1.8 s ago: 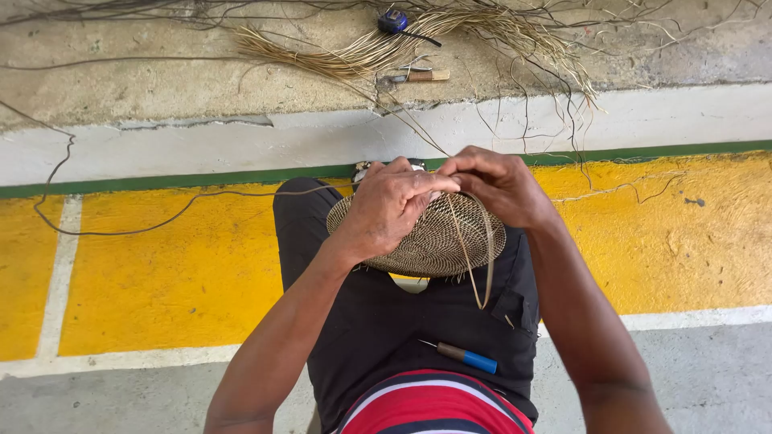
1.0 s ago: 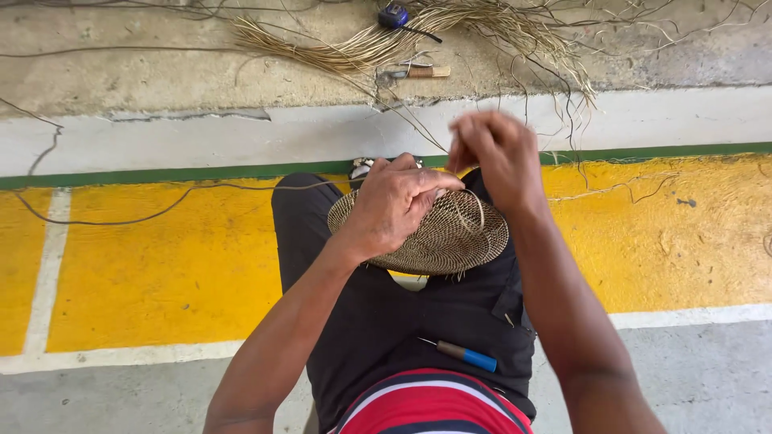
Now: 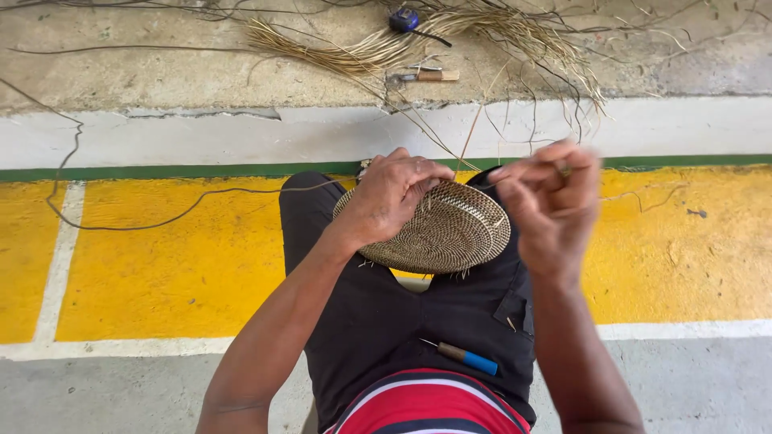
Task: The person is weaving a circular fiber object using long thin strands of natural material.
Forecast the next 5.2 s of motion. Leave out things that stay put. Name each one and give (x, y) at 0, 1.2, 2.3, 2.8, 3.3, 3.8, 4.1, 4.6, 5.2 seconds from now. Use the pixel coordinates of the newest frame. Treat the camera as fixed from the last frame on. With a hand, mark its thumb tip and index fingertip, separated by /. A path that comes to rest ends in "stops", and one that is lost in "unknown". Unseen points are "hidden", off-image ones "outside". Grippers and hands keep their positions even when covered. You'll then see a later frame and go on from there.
pale weaving strand: (480, 111) (476, 192) (455, 105) (459, 116) (480, 120) (460, 235) (449, 151) (440, 123) (455, 114)
long dark core strand: (121, 229) (127, 237) (123, 243) (113, 231) (117, 234) (119, 240) (128, 239) (134, 228) (132, 239)
left hand: (438, 185)/(451, 177) (435, 181)/(454, 173) (436, 180)/(448, 175) (432, 172)/(440, 168) (432, 175)/(444, 164) (430, 182)/(441, 175) (431, 178)/(442, 169) (429, 176)/(444, 166) (424, 166)/(434, 162)
right hand: (509, 178)/(542, 158) (472, 106)/(472, 114) outside (486, 156)/(504, 142) (447, 183)/(451, 176) (442, 166)/(436, 165) (468, 117)/(456, 114) (440, 16)/(426, 25) (538, 8)/(538, 20)

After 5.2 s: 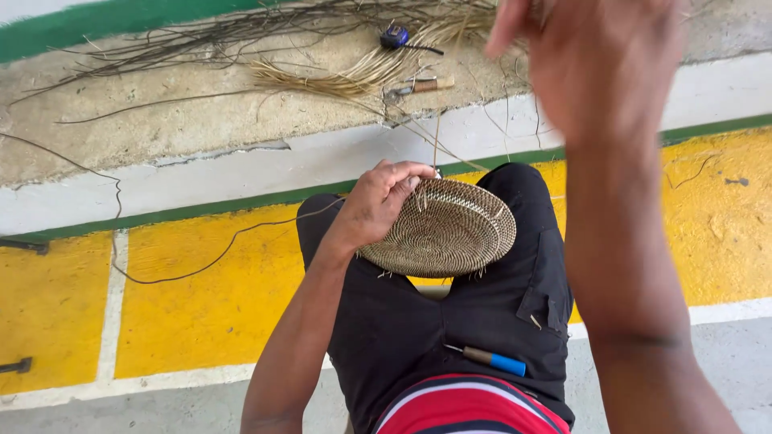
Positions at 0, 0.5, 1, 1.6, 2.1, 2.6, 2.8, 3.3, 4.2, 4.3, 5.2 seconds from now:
round woven fiber tray: (437, 230) (427, 229) (428, 229) (435, 228) (445, 230) (437, 221) (439, 226) (432, 228) (440, 229) (429, 239) (419, 238)
pale weaving strand: (438, 127) (454, 110) (470, 228) (429, 146) (426, 140) (430, 117) (433, 103) (466, 102) (495, 232) (508, 227) (488, 276)
long dark core strand: (151, 281) (138, 273) (134, 272) (137, 275) (155, 267) (149, 275) (140, 267) (137, 273) (136, 272) (158, 299) (140, 320)
left hand: (418, 178)/(429, 171) (421, 183)/(430, 171) (417, 191)/(432, 178) (419, 188)/(434, 178) (421, 190)/(439, 178) (418, 175)/(426, 168) (424, 178)/(432, 169) (425, 182)/(435, 169) (426, 228)/(430, 200) (411, 246)/(409, 228) (406, 259)/(379, 263)
right hand: (505, 15)/(508, 25) (445, 185)/(446, 177) (451, 186)/(447, 174) (449, 119)/(434, 118) (407, 29)/(403, 44) unknown

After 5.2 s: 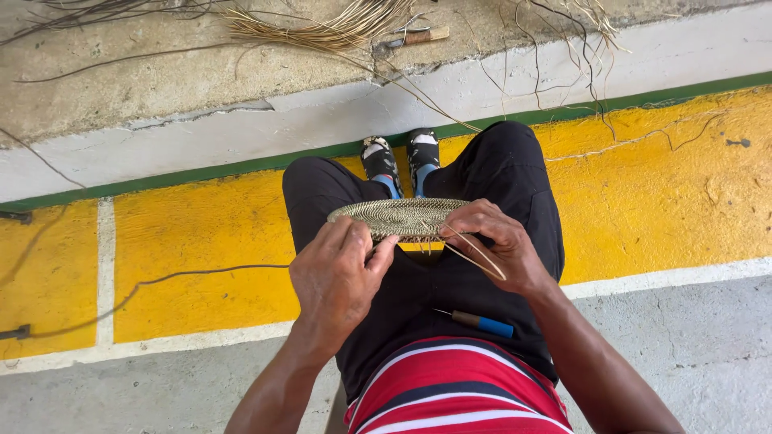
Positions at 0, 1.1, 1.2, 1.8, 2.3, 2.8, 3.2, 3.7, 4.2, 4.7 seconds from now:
round woven fiber tray: (410, 219) (407, 212) (415, 212) (424, 199) (421, 194) (422, 196) (423, 192) stops
pale weaving strand: (485, 259) (495, 250) (509, 231) (497, 112) (478, 145) (496, 213) (498, 215) (451, 151) (444, 102) (488, 131)
long dark core strand: (103, 316) (116, 310) (104, 313) (136, 178) (123, 178) (134, 204) (132, 197) (127, 205) (133, 199) (137, 198)
left hand: (396, 242)/(366, 248) (413, 238)/(394, 237) (415, 226)/(401, 216) (420, 163)/(426, 150) (426, 164)/(431, 152) (424, 159)/(445, 149) (427, 161)/(448, 149) (425, 153)/(447, 147) (427, 160)/(446, 151) (420, 151)/(439, 139)
right hand: (451, 244)/(448, 230) (450, 225)/(457, 216) (454, 218)/(459, 210) (459, 158)/(458, 145) (448, 118)/(448, 116) (471, 156)/(466, 143) (455, 138)/(444, 139) (491, 29)/(475, 25) outside (694, 72)/(668, 40)

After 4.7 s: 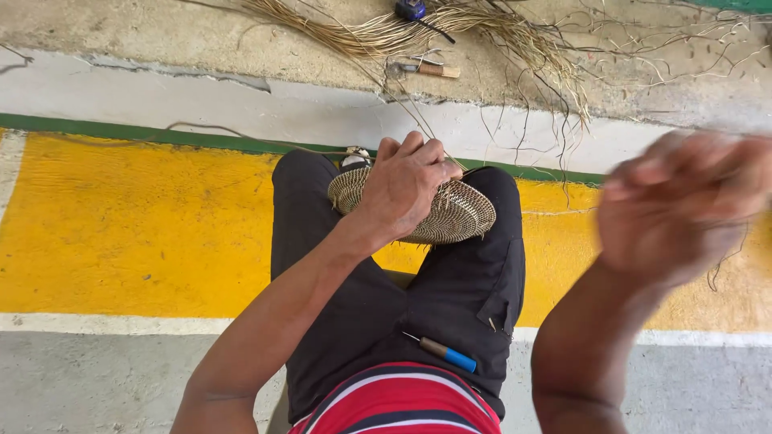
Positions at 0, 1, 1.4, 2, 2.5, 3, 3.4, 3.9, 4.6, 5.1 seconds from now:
pale weaving strand: (531, 176) (517, 171) (485, 240) (468, 243) (502, 203) (479, 112) (495, 180) (510, 160) (509, 166) (472, 240)
long dark core strand: (127, 143) (125, 154) (121, 152) (120, 163) (118, 152) (104, 176) (112, 162) (105, 168) stops
right hand: (710, 173)/(701, 145) (460, 191)/(466, 188) (469, 178)/(463, 168) (464, 159)/(458, 156) (477, 158)/(468, 153) (528, 22)/(511, 22) (518, 183)/(538, 164) (461, 187)/(468, 182) (461, 182)/(468, 179) (470, 172)/(462, 167)

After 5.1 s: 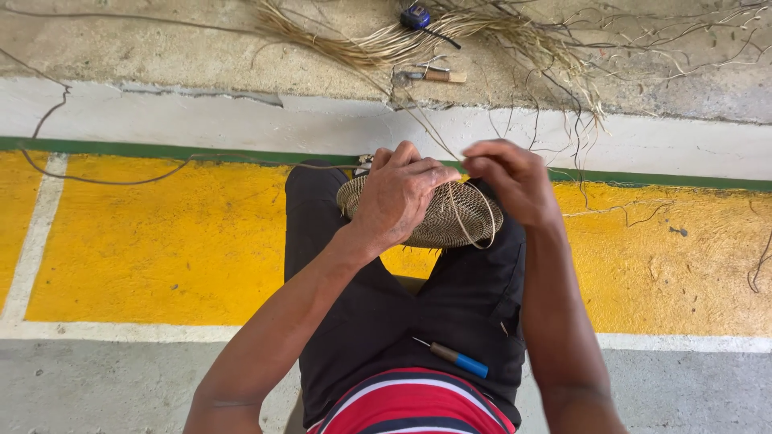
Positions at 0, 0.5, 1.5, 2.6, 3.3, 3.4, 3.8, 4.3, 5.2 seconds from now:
pale weaving strand: (475, 241) (477, 240) (463, 199) (472, 171) (492, 188) (479, 214) (459, 232) (453, 189) (463, 168)
left hand: (439, 187)/(459, 172) (440, 195)/(461, 183) (439, 190)/(459, 181) (431, 188)/(447, 175) (430, 186)/(448, 170) (431, 189)/(448, 175) (434, 192)/(454, 183) (440, 188)/(454, 182) (429, 182)/(442, 176)
right hand: (471, 174)/(462, 168) (454, 184)/(446, 178) (463, 175)/(455, 152) (488, 183)/(503, 171) (449, 190)/(453, 184) (457, 194)/(455, 182) (455, 168)/(446, 167) (462, 145)/(450, 146) (495, 171)/(502, 156)

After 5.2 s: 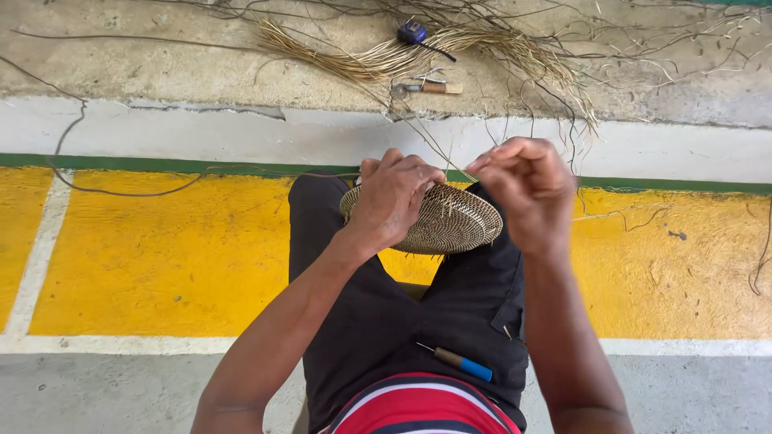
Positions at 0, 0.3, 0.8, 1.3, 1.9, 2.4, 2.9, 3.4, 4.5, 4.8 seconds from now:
pale weaving strand: (461, 171) (493, 171) (477, 180) (444, 223) (437, 189) (433, 144) (458, 156) (472, 153) (465, 168) (465, 170)
long dark core strand: (130, 195) (130, 202) (129, 200) (131, 203) (127, 194) (130, 222) (125, 204) (132, 212) stops
right hand: (492, 173)/(498, 159) (449, 197)/(454, 188) (442, 200)/(443, 184) (446, 179)/(435, 176) (445, 162)/(434, 152) (439, 87)/(443, 98) (459, 175)/(467, 158) (448, 186)/(452, 178) (445, 196)/(445, 189) (443, 191)/(444, 184)

